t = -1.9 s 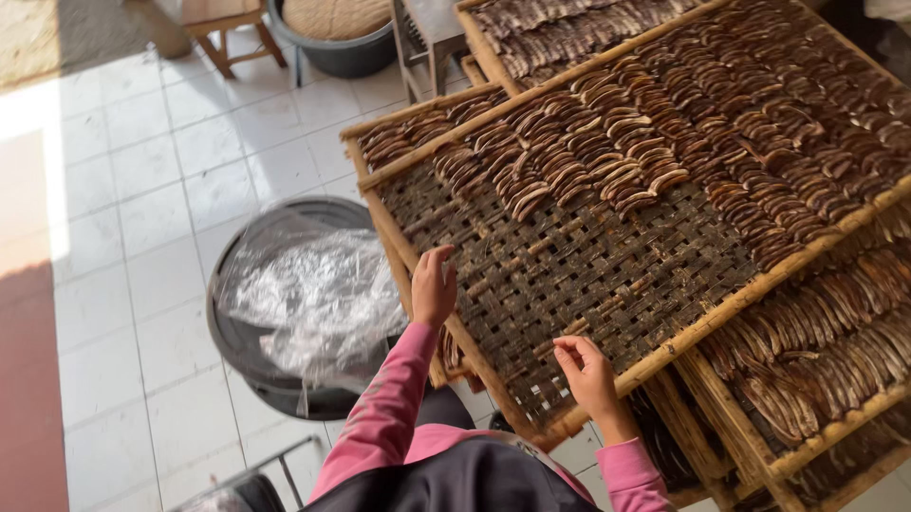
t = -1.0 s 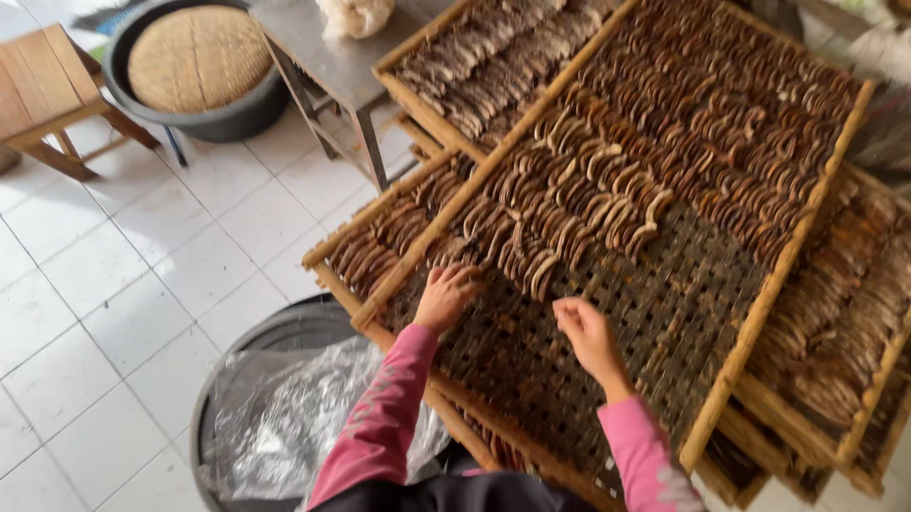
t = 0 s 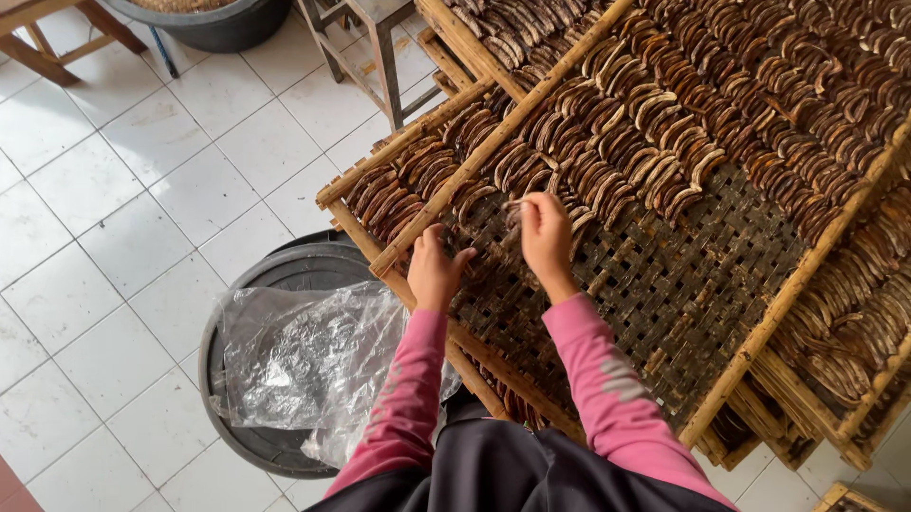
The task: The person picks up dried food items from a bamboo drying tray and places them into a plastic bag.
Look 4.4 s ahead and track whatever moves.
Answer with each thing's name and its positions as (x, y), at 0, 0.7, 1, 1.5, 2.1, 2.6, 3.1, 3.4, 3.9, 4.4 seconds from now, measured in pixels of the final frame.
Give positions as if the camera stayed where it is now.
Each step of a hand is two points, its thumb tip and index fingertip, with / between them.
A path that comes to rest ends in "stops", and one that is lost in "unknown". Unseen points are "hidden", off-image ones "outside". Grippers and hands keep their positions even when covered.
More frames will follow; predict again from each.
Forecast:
bunch of dried banana slices: (450, 257) (449, 258) (451, 260) (457, 263) (470, 258) (514, 281) (507, 274) (507, 279) (478, 337) (395, 504)
left hand: (471, 254)/(439, 230) (426, 229)/(445, 222) (446, 235)/(443, 226) (451, 244)/(446, 237) (466, 237)/(465, 233) (523, 261)/(520, 258) (512, 260)/(508, 253) (511, 269)/(506, 262) (486, 336)/(481, 327) outside/(358, 502)
right hand: (522, 205)/(519, 209) (462, 216)/(471, 198) (461, 224)/(455, 205) (461, 221)/(459, 215) (544, 237)/(563, 226) (586, 252)/(590, 240) (543, 250)/(560, 237) (569, 239)/(568, 234) (516, 362)/(512, 347) outside/(372, 498)

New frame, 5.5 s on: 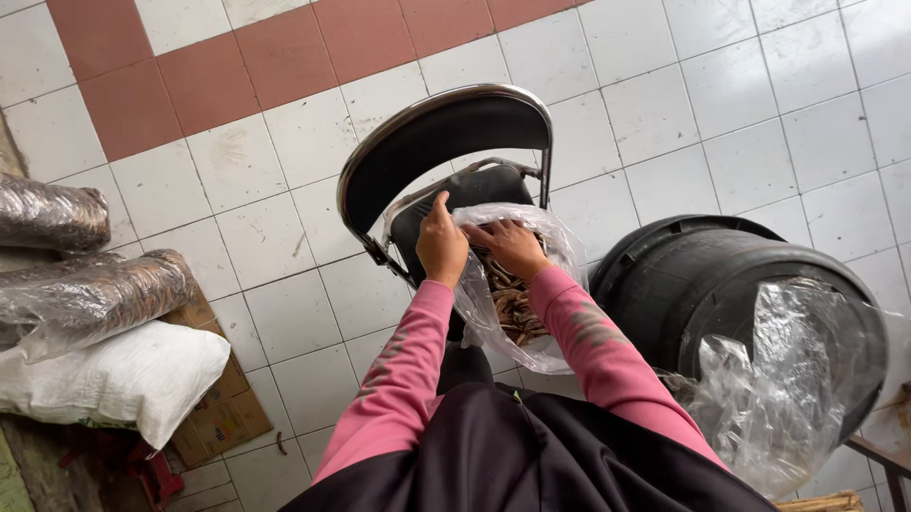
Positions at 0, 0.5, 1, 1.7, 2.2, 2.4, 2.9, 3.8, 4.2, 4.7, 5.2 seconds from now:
clear plastic bag of dried bananas: (518, 284) (520, 274) (529, 259) (581, 158) stops
left hand: (452, 223)/(445, 195) (455, 222)/(451, 187) (470, 216)/(470, 182) (639, 353)/(661, 316) outside outside outside outside outside outside outside
right hand: (491, 252)/(468, 224) (470, 213)/(492, 192) (475, 209)/(499, 176) (626, 420)/(631, 413) outside outside outside outside outside outside outside

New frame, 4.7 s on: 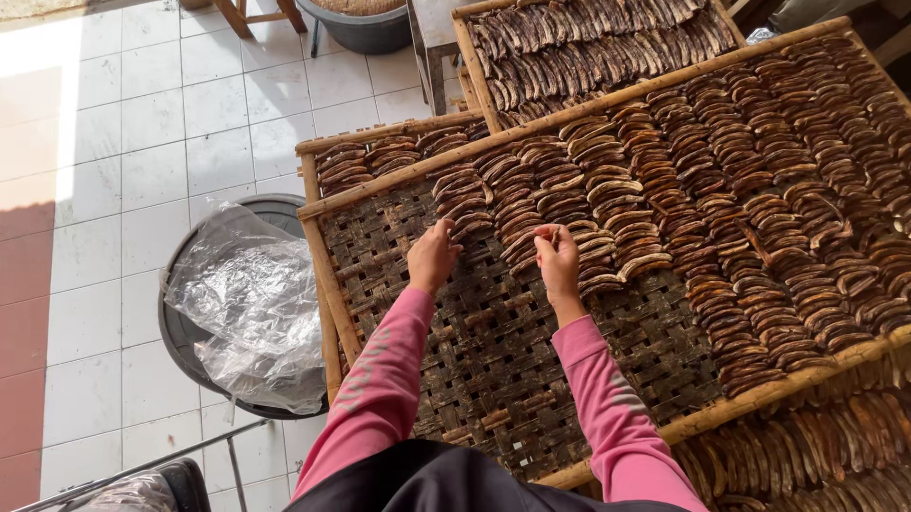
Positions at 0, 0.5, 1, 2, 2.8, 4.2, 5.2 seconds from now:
bunch of dried banana slices: (455, 235) (435, 243) (400, 232) (386, 225) (444, 217) (413, 209) (403, 200)
bunch of dried banana slices: (545, 243) (517, 239) (475, 235) (515, 251) (538, 253) (466, 203) (543, 268)
left hand: (458, 243)/(448, 223) (451, 247)/(428, 217) (422, 226)/(404, 206) (369, 215)/(357, 194) (453, 220)/(439, 194) (424, 194)/(410, 188) (412, 186)/(400, 171)
right hand: (537, 239)/(535, 235) (507, 236)/(504, 232) (466, 238)/(458, 225) (500, 245)/(507, 240) (555, 227)/(541, 222) (459, 203)/(447, 193) (550, 236)/(543, 231)

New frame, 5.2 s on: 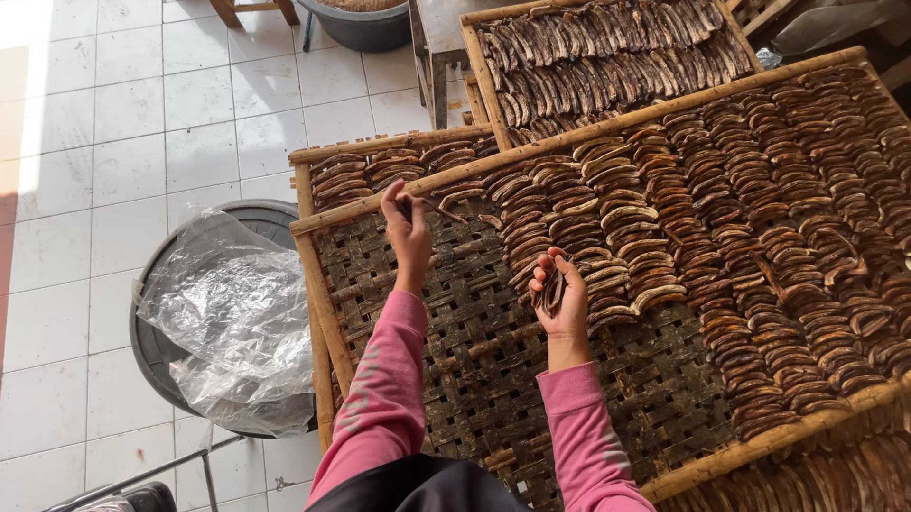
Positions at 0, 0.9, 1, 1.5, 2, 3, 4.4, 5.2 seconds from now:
bunch of dried banana slices: (407, 212) (426, 221) (424, 221) (426, 186) (420, 211) (463, 335) outside outside
bunch of dried banana slices: (549, 287) (550, 297) (551, 297) (543, 301) (498, 226) (542, 300) outside outside
left hand: (419, 200)/(407, 184) (445, 213)/(436, 194) (437, 201)/(436, 186) (398, 168)/(393, 150) (436, 188)/(440, 164) (438, 303)/(481, 298) outside outside
right hand: (561, 257)/(553, 252) (559, 267)/(552, 262) (560, 268)/(553, 263) (552, 271)/(542, 268) (492, 222)/(491, 212) (543, 294)/(527, 284) outside outside

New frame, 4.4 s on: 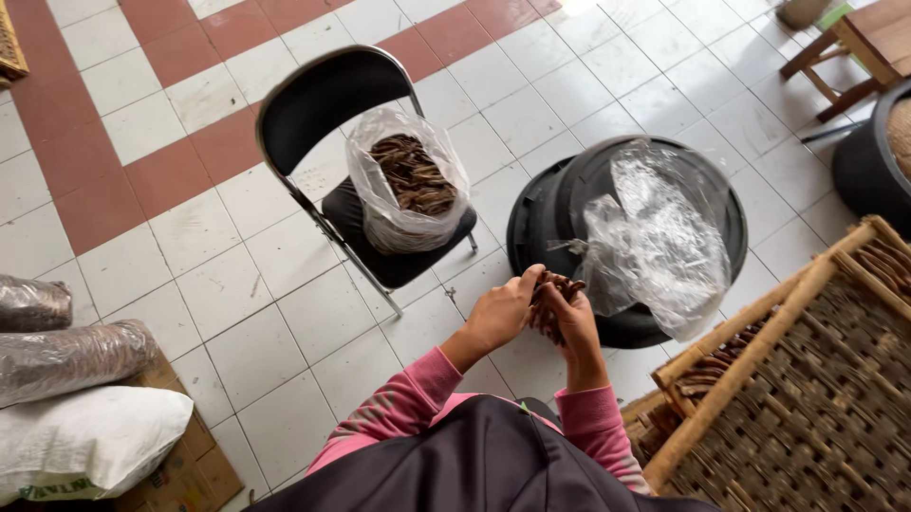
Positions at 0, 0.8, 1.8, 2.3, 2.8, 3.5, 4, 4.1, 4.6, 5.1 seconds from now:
bunch of dried banana slices: (549, 294) (458, 225) (410, 183) hidden hidden hidden hidden hidden hidden hidden
bunch of dried banana slices: (559, 299) (467, 226) (414, 182) hidden hidden hidden hidden hidden hidden hidden
clear plastic bag of dried bananas: (408, 178) (408, 178) (440, 217) (468, 202) (460, 216) stops
left hand: (534, 308)/(538, 265) (420, 197)/(437, 200) (373, 208)/(350, 184) (403, 195)/(383, 172) (416, 189)/(374, 176) (573, 268)/(574, 254) (690, 440)/(701, 444) (717, 448)/(727, 463) outside outside
right hand: (550, 284)/(543, 278) (448, 220)/(445, 219) (379, 182)/(389, 154) (365, 175)/(370, 155) (402, 181)/(399, 170) (613, 289)/(613, 279) outside outside outside outside

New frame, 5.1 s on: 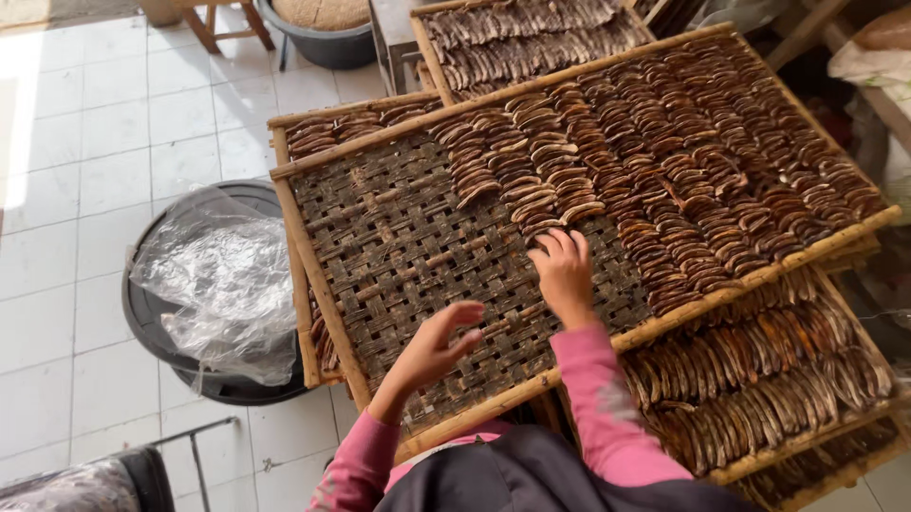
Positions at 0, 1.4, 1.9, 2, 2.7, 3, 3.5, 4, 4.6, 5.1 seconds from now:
bunch of dried banana slices: (475, 185) (477, 165) (489, 172) (489, 172) (486, 156) (484, 159) (487, 165) (466, 164) (472, 163) (469, 174)
bunch of dried banana slices: (545, 232) (574, 210) (543, 217) (558, 212) (575, 208) (544, 209) (538, 208) (577, 189) (560, 194) (521, 189)
left hand: (477, 331)/(477, 306) (475, 171)/(472, 153) (502, 179)/(510, 169) (503, 177)/(508, 170) (484, 164)/(497, 138) (497, 156)/(496, 137) (494, 164)/(505, 148) (451, 151)/(448, 130) (490, 165)/(471, 147) (465, 154)/(460, 138)
right hand: (521, 265)/(525, 247) (575, 197)/(577, 194) (531, 217)/(534, 210) (550, 199)/(551, 200) (573, 190)/(568, 190) (535, 207)/(532, 197) (533, 210)/(524, 209) (551, 184)/(559, 176) (547, 179)/(547, 179) (517, 187)/(512, 180)

